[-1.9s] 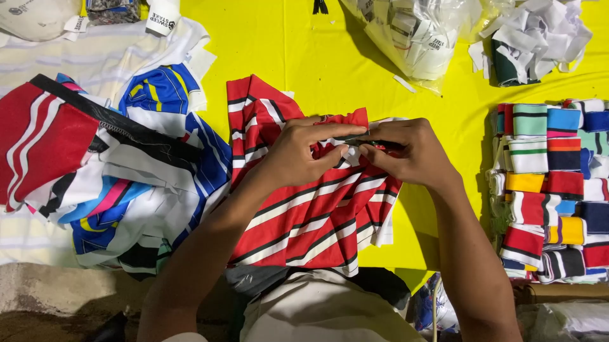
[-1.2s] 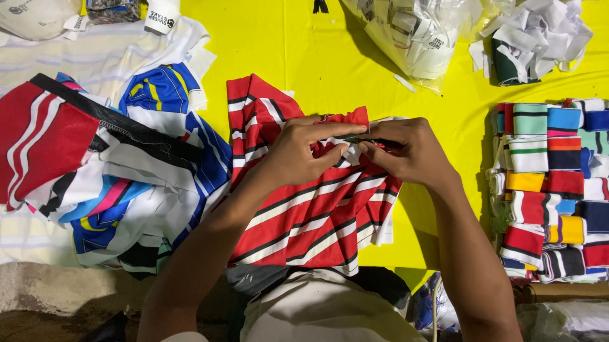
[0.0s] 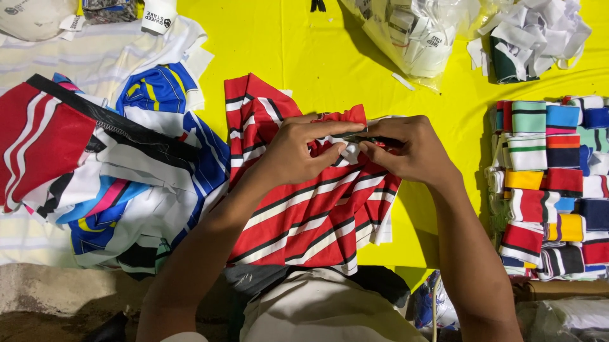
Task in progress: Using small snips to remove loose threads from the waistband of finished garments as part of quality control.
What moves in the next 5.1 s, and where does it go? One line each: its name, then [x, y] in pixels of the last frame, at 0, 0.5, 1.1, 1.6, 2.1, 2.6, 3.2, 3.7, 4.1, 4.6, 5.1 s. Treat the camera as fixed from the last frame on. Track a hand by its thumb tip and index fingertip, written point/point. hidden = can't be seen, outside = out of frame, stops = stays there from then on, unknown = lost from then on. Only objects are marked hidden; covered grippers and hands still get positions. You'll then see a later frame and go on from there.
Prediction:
small black thread snips: [370, 140] [368, 140] [368, 140] [368, 140] [366, 140] [366, 140] [366, 141] [367, 141] [365, 140] [366, 140] [383, 126]
left hand: [345, 147]/[366, 125] [344, 148]/[365, 125] [343, 147]/[366, 127] [343, 147]/[366, 123] [345, 149]/[367, 126] [345, 149]/[367, 126] [345, 150]/[367, 128] [345, 150]/[368, 126] [346, 151]/[369, 127] [346, 150]/[369, 126] [344, 148]/[359, 106]
right hand: [363, 144]/[358, 139] [360, 144]/[355, 142] [360, 143]/[354, 141] [360, 144]/[354, 141] [358, 144]/[355, 147] [360, 144]/[357, 148] [358, 145]/[358, 150] [359, 145]/[356, 147] [358, 144]/[355, 147] [358, 143]/[354, 146] [367, 131]/[361, 117]

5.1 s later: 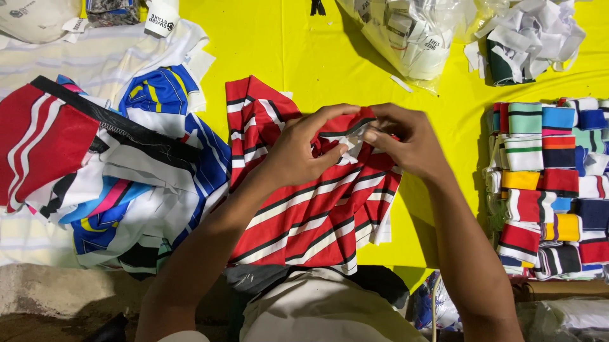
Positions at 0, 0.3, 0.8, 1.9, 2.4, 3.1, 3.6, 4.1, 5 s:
small black thread snips: [382, 127] [376, 132] [383, 126] [399, 113] [398, 113] [383, 137] [379, 137] stops
left hand: [343, 148]/[358, 107] [336, 138]/[345, 99] [339, 138]/[355, 109] [345, 138]/[344, 122] [347, 142]/[352, 135] [341, 136]/[346, 125] [342, 138]/[348, 126] [346, 140]/[352, 128] [346, 138]/[354, 126]
right hand: [365, 132]/[360, 118] [360, 141]/[357, 129] [355, 130]/[356, 125] [370, 119]/[367, 112] [370, 115]/[366, 108] [370, 143]/[353, 132] [366, 141]/[352, 134] [363, 136]/[349, 131] [365, 135]/[351, 129]

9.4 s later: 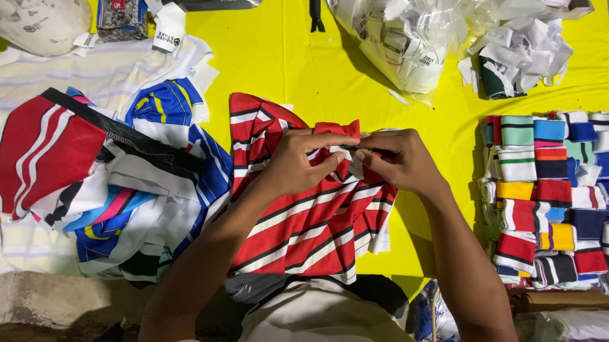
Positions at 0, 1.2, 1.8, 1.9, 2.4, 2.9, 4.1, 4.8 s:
small black thread snips: [368, 149] [367, 148] [367, 148] [374, 149] [381, 138] [388, 131] [403, 122] [405, 123]
left hand: [344, 154]/[361, 139] [345, 156]/[361, 137] [345, 156]/[360, 137] [343, 156]/[359, 137] [339, 154]/[349, 146] [332, 136]/[333, 128] [325, 136]/[342, 137] [346, 158]/[352, 151]
right hand: [357, 153]/[347, 150] [359, 151]/[348, 148] [357, 151]/[349, 153] [362, 154]/[354, 150] [356, 143]/[348, 135] [363, 142]/[369, 141] [378, 134]/[387, 130] [380, 135]/[387, 128]

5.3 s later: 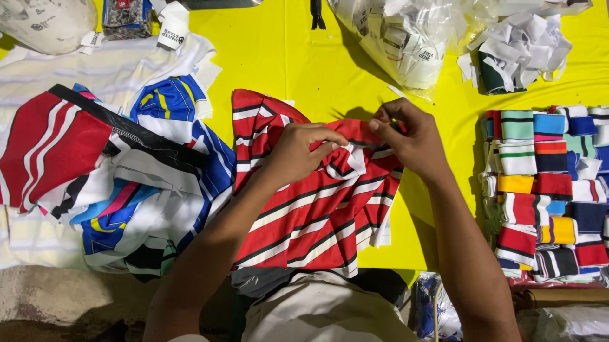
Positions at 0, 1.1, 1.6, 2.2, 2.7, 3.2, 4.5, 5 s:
red garment with black and white stripes: [313, 194] [330, 184] [324, 177] [323, 183] [321, 183] stops
small black thread snips: [395, 121] hidden hidden [373, 131] [373, 134] [371, 138] stops
left hand: [337, 144]/[349, 144] [374, 119]/[377, 120] [363, 123]/[370, 118] [344, 137]/[347, 127] [343, 141]/[344, 132] [342, 144]/[344, 135] [345, 142]/[347, 132] [344, 142]/[347, 132]
right hand: [372, 122]/[377, 116] [221, 220]/[254, 244] [255, 206]/[248, 203] [370, 131]/[354, 128] [363, 139]/[346, 130] [357, 141]/[343, 135] [354, 139]/[340, 132] [353, 139]/[339, 132]

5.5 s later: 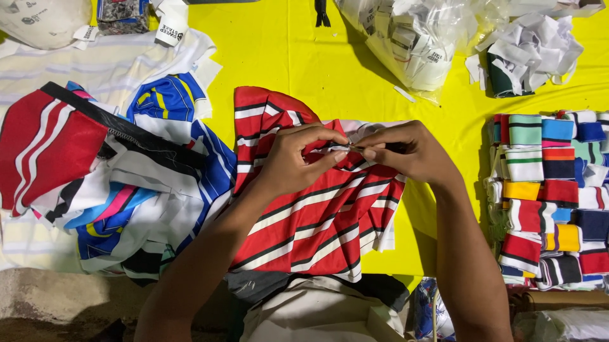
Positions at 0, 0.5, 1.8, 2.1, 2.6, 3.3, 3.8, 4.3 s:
small black thread snips: [375, 148] [381, 133] [399, 116] [386, 127] [374, 149] [369, 149] stops
right hand: [362, 152]/[348, 144] [355, 155]/[355, 151] [370, 132]/[372, 118] [365, 126]/[364, 113] [361, 152]/[345, 148] [355, 152]/[341, 146] stops

